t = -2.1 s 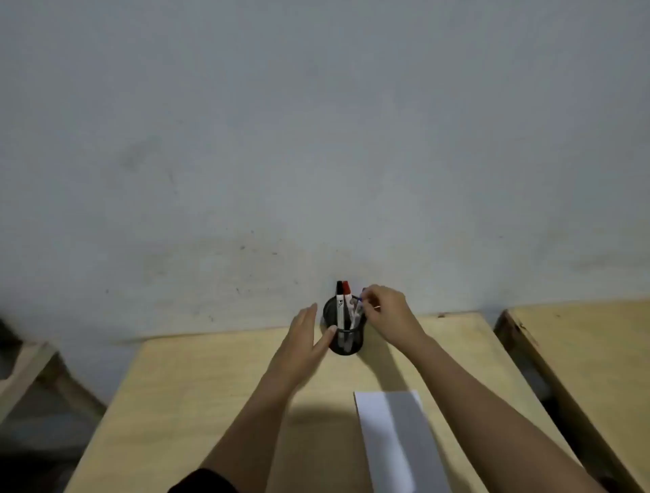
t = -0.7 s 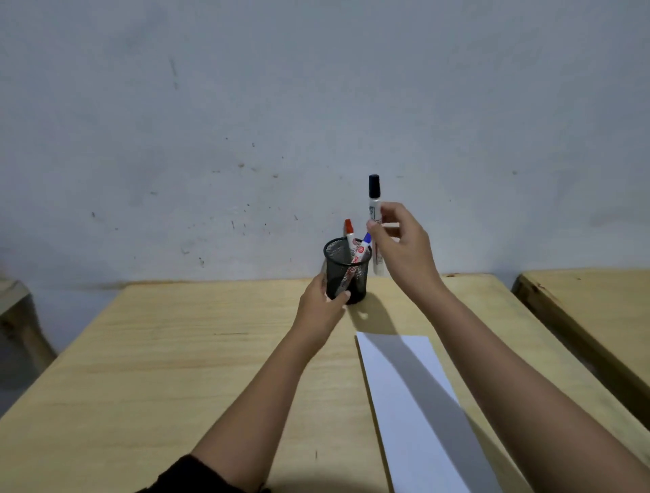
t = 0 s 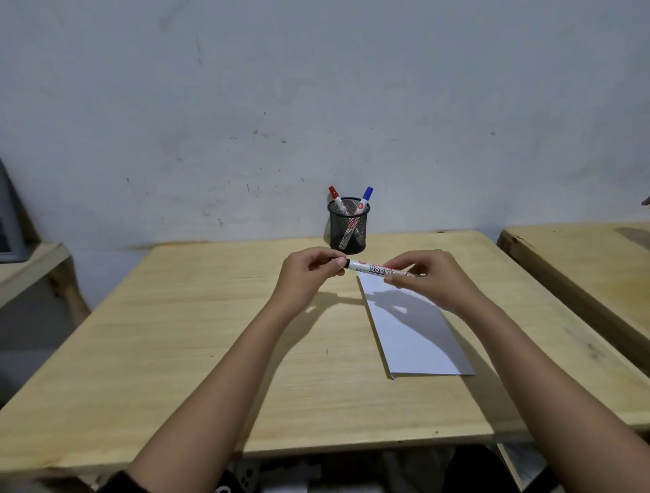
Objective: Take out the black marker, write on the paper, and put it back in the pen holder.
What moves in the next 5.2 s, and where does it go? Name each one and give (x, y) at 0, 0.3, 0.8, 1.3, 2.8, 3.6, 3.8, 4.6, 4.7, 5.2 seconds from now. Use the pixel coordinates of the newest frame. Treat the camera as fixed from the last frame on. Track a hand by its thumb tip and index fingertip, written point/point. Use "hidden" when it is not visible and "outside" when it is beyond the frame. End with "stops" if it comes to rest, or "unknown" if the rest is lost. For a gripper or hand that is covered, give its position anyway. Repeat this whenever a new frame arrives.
black marker: (374, 269) (392, 249) (400, 237) (406, 249) (387, 253) (382, 253) (392, 254) (394, 241) (393, 235) (397, 231)
black marker cap: (344, 263) (349, 256) (346, 253) hidden (307, 287) (307, 287) (307, 287) (323, 264) (328, 251) (347, 242)
left hand: (342, 262)/(346, 259) (343, 253)/(351, 257) (343, 244)/(351, 260) (307, 286)/(308, 289) (372, 318)/(372, 301) (372, 316)/(372, 300) (372, 316)/(371, 299) (319, 263)/(323, 263) (325, 249)/(328, 246) (344, 237)/(346, 235)
right hand: (386, 278)/(382, 269) (398, 248)/(402, 244) (388, 239)/(389, 231) (389, 251)/(396, 244) (367, 257)/(373, 258) (364, 260)/(369, 259) (370, 257)/(377, 256) (367, 236)/(370, 239) (364, 231)/(367, 232) (365, 231)/(370, 232)

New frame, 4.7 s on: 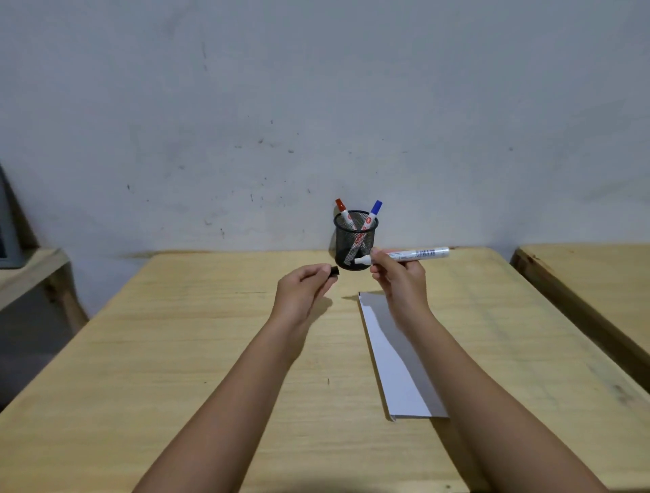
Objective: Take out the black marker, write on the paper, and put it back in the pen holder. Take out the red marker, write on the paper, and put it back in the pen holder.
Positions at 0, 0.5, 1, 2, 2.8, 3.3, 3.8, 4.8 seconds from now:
black marker: (402, 256) (408, 255) (397, 266) (376, 191) (341, 222) stops
red marker: (350, 223) (350, 223) (350, 223) (350, 223) (350, 223) (347, 220) (373, 194) (380, 254)
black marker cap: (333, 271) (354, 264) (346, 275) (395, 166) (335, 200) stops
red marker cap: (340, 205) (340, 205) (340, 205) (340, 205) (340, 205) (342, 204) (386, 165) (357, 245)
left hand: (330, 269)/(333, 266) (350, 258)/(353, 256) (342, 271)/(346, 268) (362, 249)/(348, 227) (366, 246)/(347, 223) (364, 248)/(344, 223) (360, 247)/(344, 233) (354, 235)/(357, 233)
right hand: (372, 251)/(375, 252) (373, 253)/(378, 254) (361, 268)/(367, 268) (371, 189)/(378, 184) (352, 214)/(346, 210) (351, 210)/(351, 212) (377, 178)/(379, 171) (392, 265)/(391, 260)

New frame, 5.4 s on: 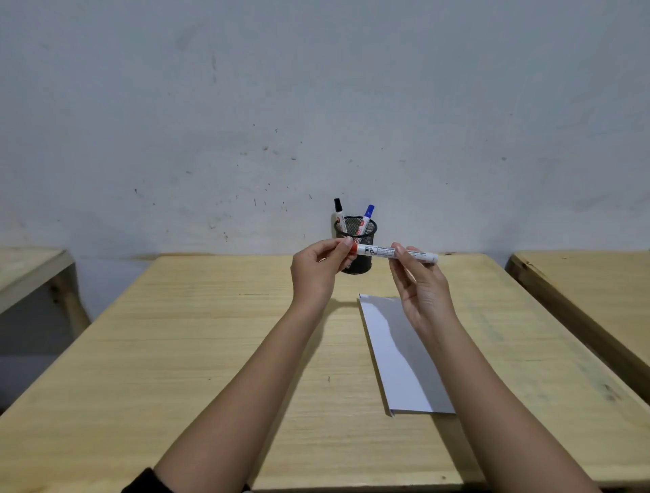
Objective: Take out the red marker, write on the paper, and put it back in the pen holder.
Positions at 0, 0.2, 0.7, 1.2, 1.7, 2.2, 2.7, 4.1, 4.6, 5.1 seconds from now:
red marker: (388, 252) (390, 253) (403, 252) (412, 267) (413, 258) (392, 275) (388, 275) (413, 273) (405, 268) (398, 267)
red marker cap: (352, 248) (352, 252) (330, 258) (308, 299) (309, 304) (309, 304) (309, 304) hidden (341, 267) (356, 270)
left hand: (348, 239)/(351, 241) (348, 243)/(350, 244) (328, 246)/(335, 262) (314, 302)/(313, 301) (379, 314)/(383, 301) (371, 336)/(373, 324) (372, 337)/(373, 323) (336, 288)/(332, 275) (333, 261)/(336, 261) (350, 262)/(351, 260)
right hand: (397, 249)/(409, 247) (397, 249)/(401, 248) (393, 255)/(399, 244) (406, 259)/(406, 262) (388, 259)/(391, 260) (370, 277)/(377, 279) (370, 276)/(375, 278) (397, 266)/(399, 265) (389, 263)/(389, 264) (380, 263)/(380, 263)

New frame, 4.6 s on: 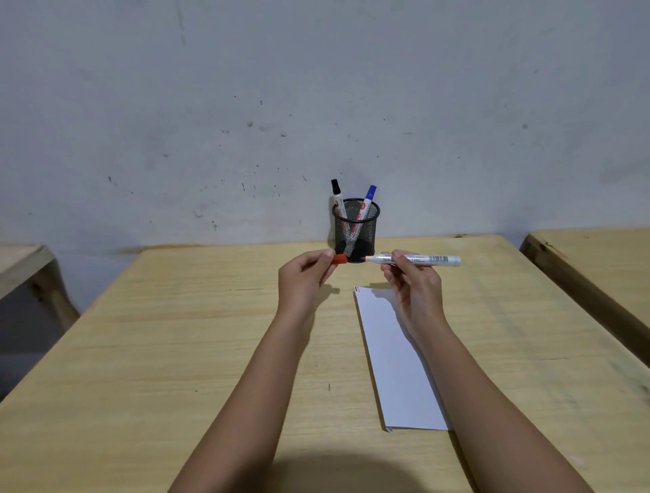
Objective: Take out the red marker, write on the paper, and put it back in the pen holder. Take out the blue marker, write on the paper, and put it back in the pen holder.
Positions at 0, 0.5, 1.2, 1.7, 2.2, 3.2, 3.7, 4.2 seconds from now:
red marker: (412, 259) (404, 258) (380, 246) (358, 231) (362, 188) (344, 214) stops
blue marker: (361, 218) (361, 218) (361, 218) (361, 218) (361, 218) (361, 218) (371, 207) (381, 172)
red marker cap: (339, 259) (357, 262) (337, 243) (343, 201) (374, 160) (341, 186) stops
blue marker cap: (371, 192) (371, 192) (371, 192) (371, 192) (371, 192) (371, 192) (374, 180) (392, 134)
left hand: (331, 253)/(335, 252) (349, 254)/(351, 251) (330, 236)/(330, 232) (339, 181)/(349, 198) (366, 243)/(349, 210) (364, 242)/(349, 212) (365, 241)/(350, 213) (355, 238)/(352, 233)
right hand: (394, 253)/(394, 254) (384, 253)/(384, 254) (387, 247)/(390, 242) (362, 252)/(358, 243) (357, 184)/(360, 185) (366, 200)/(378, 194) (364, 195)/(365, 200) (377, 156)/(375, 158)

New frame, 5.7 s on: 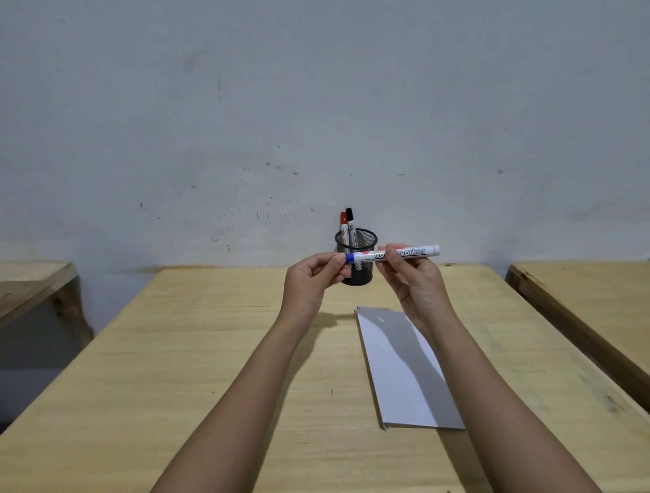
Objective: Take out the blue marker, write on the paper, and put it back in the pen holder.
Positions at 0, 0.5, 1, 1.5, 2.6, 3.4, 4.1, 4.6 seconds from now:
blue marker: (390, 254) (403, 258) (408, 276) (404, 279) (384, 286) (388, 286) (410, 270) (402, 275)
blue marker cap: (348, 258) (313, 276) (315, 309) (316, 311) (316, 311) (316, 311) (318, 311) (341, 282)
left hand: (342, 257)/(348, 258) (313, 277)/(314, 278) (322, 313)/(316, 303) (371, 327)/(368, 313) (363, 337)/(361, 322) (364, 337)/(362, 322) (327, 307)/(326, 301) (338, 281)/(337, 276)
right hand: (388, 250)/(386, 247) (397, 254)/(398, 252) (402, 271)/(401, 274) (380, 279)/(393, 279) (367, 287)/(378, 289) (371, 290)/(380, 289) (392, 267)/(394, 265) (381, 275)/(386, 269)

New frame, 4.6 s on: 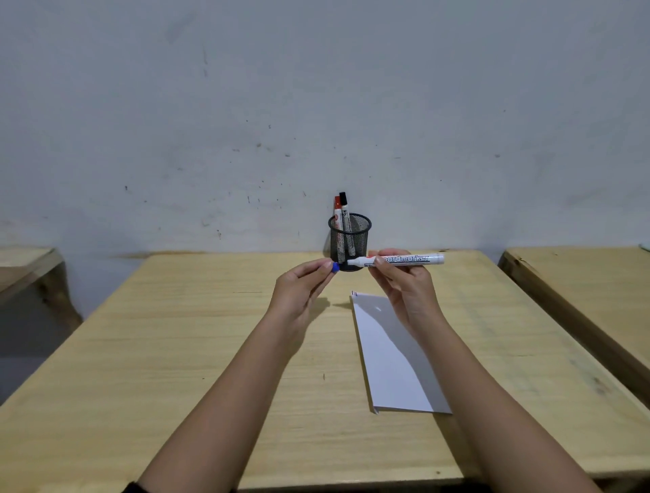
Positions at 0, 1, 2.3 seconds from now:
blue marker: (396, 260) (393, 260) (390, 197)
blue marker cap: (334, 267) (349, 266) (412, 174)
left hand: (331, 267)/(331, 261) (346, 265)/(347, 260) (350, 246)/(346, 235)
right hand: (375, 260)/(380, 254) (370, 262)/(372, 257) (382, 195)/(392, 186)

